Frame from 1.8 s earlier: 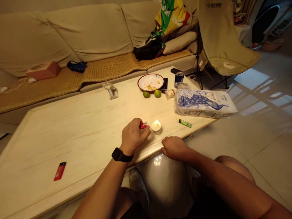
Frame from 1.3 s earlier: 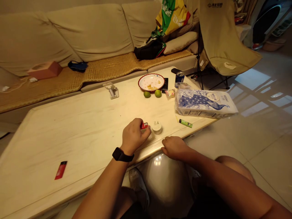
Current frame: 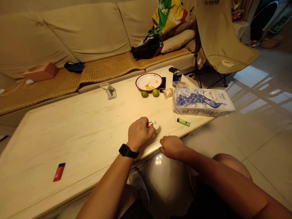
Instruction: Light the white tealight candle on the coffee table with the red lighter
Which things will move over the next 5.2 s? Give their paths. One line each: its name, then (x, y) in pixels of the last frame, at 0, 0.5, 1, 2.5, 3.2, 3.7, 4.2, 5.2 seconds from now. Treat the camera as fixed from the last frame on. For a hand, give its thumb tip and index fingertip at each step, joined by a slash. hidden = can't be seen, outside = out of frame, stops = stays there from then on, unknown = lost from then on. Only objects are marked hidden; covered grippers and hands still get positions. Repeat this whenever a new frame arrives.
red lighter: (149, 125) (150, 124) (149, 124) (142, 125) (142, 125) (143, 125) (146, 125) (150, 124)
left hand: (151, 126)/(148, 126) (152, 125)/(149, 126) (152, 125)/(148, 125) (146, 126)/(141, 126) (147, 126)/(142, 127) (147, 126)/(142, 127) (150, 126)/(145, 125) (152, 125)/(149, 125)

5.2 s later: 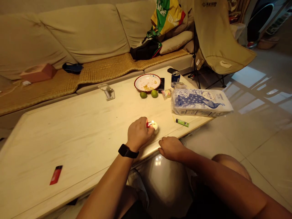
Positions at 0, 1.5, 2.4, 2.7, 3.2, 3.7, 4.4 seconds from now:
red lighter: (148, 125) (136, 127) (148, 125) (147, 124) (138, 125) stops
left hand: (151, 126)/(148, 126) (140, 127)/(135, 127) (150, 126)/(147, 126) (150, 126)/(147, 126) (142, 125)/(138, 126) stops

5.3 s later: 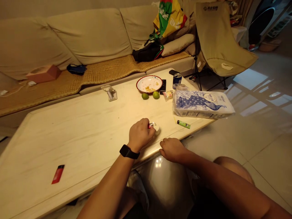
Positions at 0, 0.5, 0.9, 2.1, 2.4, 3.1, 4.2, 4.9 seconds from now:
red lighter: (150, 126) (149, 126) (142, 126) (143, 127) (149, 127) (150, 126) (136, 127) (140, 126)
left hand: (151, 127)/(148, 127) (152, 127)/(148, 127) (146, 126)/(141, 127) (147, 127)/(143, 127) (152, 127)/(148, 127) (152, 127)/(149, 127) (141, 127)/(136, 128) (144, 127)/(139, 127)

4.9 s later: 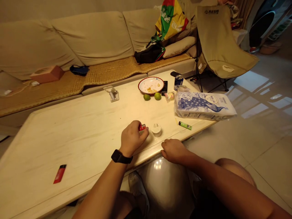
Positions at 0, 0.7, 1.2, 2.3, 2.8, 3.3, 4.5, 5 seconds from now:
red lighter: (142, 127) (152, 127) (151, 126) (139, 128) (143, 127) (151, 127) (149, 127) (140, 127)
left hand: (146, 128)/(141, 128) (153, 128)/(151, 128) (154, 128)/(150, 128) (143, 128)/(139, 129) (147, 128)/(142, 128) (154, 128)/(150, 128) (153, 128)/(148, 128) (145, 127)/(140, 128)

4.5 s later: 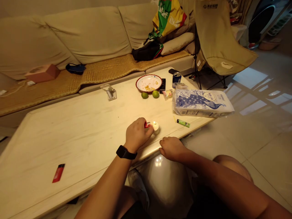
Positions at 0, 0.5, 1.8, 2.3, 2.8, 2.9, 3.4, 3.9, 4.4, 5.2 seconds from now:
red lighter: (146, 125) (138, 125) (148, 126) (150, 125) (146, 125) (144, 125) (138, 126) (139, 126) (141, 126) (149, 125)
left hand: (150, 126)/(146, 126) (143, 126)/(138, 126) (151, 126)/(147, 126) (152, 126)/(149, 126) (150, 126)/(146, 126) (149, 126)/(143, 126) (142, 126)/(137, 127) (143, 126)/(138, 127) (145, 126)/(140, 127) (151, 126)/(148, 126)

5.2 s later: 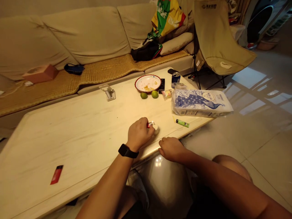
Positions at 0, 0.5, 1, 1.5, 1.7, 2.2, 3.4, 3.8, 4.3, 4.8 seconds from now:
red lighter: (148, 125) (148, 125) (139, 126) (135, 127) (135, 128) (138, 127) (148, 126) (148, 125) (149, 125) (135, 127)
left hand: (150, 126)/(148, 127) (151, 126)/(148, 127) (143, 127)/(138, 128) (140, 128)/(135, 129) (140, 128)/(135, 129) (142, 127)/(138, 128) (150, 126)/(147, 127) (150, 126)/(147, 127) (151, 126)/(148, 126) (140, 127)/(134, 128)

